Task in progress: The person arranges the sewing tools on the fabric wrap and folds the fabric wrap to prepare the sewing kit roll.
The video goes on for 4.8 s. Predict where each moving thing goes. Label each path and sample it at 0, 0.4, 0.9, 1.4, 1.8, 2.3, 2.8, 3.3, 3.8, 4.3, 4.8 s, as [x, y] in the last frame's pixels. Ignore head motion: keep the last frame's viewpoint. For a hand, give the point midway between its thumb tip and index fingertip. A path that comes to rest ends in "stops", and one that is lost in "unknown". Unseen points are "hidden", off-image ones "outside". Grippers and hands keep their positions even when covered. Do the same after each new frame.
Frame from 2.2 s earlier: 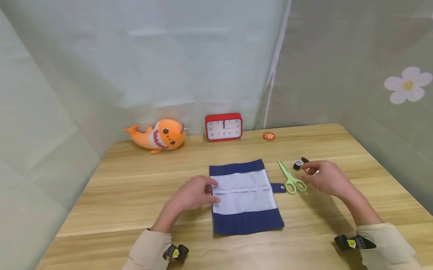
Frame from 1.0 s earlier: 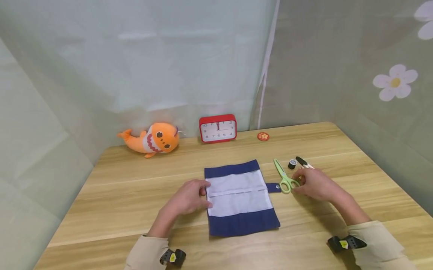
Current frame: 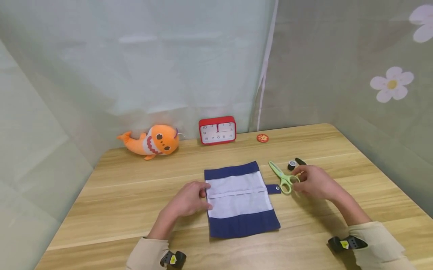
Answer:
light green scissors: [283, 178] [282, 175] [280, 167] [271, 164] [261, 166] [253, 171] [247, 173] [244, 175] [239, 176] [236, 176] [233, 176]
right hand: [285, 183] [285, 177] [286, 171] [277, 166] [266, 167] [258, 168] [253, 167] [248, 167] [242, 166] [237, 164] [231, 163]

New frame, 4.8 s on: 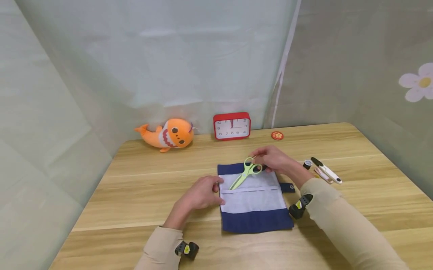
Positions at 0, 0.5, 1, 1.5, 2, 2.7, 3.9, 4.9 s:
light green scissors: [246, 173] [238, 172] [232, 178] [232, 180] [231, 180] [229, 181] [228, 187] [229, 189]
right hand: [244, 160] [231, 158] [221, 163] [233, 164] [231, 170] [226, 171] [224, 176] [254, 157]

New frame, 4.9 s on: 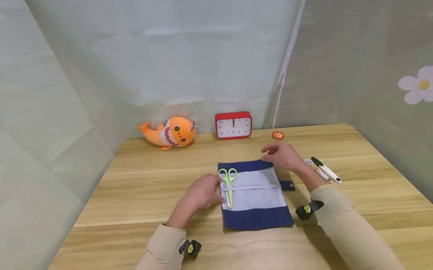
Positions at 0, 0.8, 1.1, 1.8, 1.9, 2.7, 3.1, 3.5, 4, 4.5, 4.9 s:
black thread spool: [309, 163] [307, 165] [306, 164] [287, 158] [281, 157] [259, 165] [247, 174] [244, 179] stops
left hand: [216, 195] [232, 189] [233, 190] [229, 190] stops
right hand: [255, 156] [302, 160] [300, 160] [282, 155] [277, 155] [253, 163] [242, 173] [239, 177] stops

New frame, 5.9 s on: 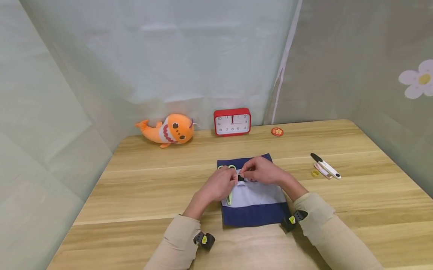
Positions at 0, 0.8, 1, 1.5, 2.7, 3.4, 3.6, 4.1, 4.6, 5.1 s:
right hand: [235, 176] [234, 182] [234, 183] [233, 182] [235, 186] [234, 185] [234, 185] [235, 186] [234, 186] [273, 155]

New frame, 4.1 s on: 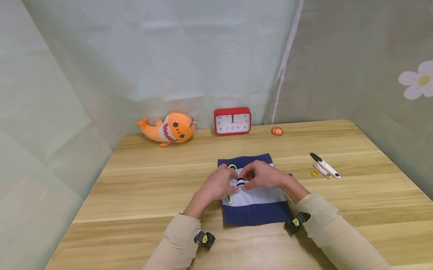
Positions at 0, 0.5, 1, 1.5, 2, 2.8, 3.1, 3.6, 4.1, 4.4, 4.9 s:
white thread snips with black cap: [325, 165] [325, 165] [325, 165] [325, 165] [325, 165] [325, 161] [324, 157] [326, 154] [316, 153] [308, 150] [289, 148]
left hand: [231, 185] [230, 186] [237, 185] [243, 186] stops
right hand: [234, 185] [234, 185] [273, 155] [327, 157] [327, 168] [328, 167] [327, 163] [333, 155] [323, 152] [315, 149] [295, 146]

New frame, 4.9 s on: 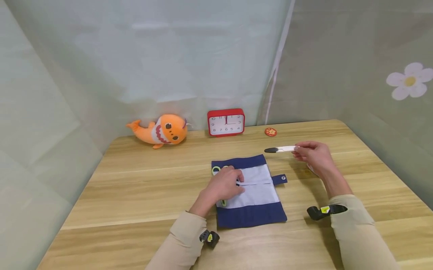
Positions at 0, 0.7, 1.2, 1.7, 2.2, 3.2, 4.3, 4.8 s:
white thread snips with black cap: [281, 149] [269, 156] [255, 164] [253, 167] [251, 167] [246, 175] [245, 180] [245, 182]
right hand: [288, 147] [272, 146] [255, 151] [250, 153] [249, 154] [240, 159] [236, 164] [236, 167]

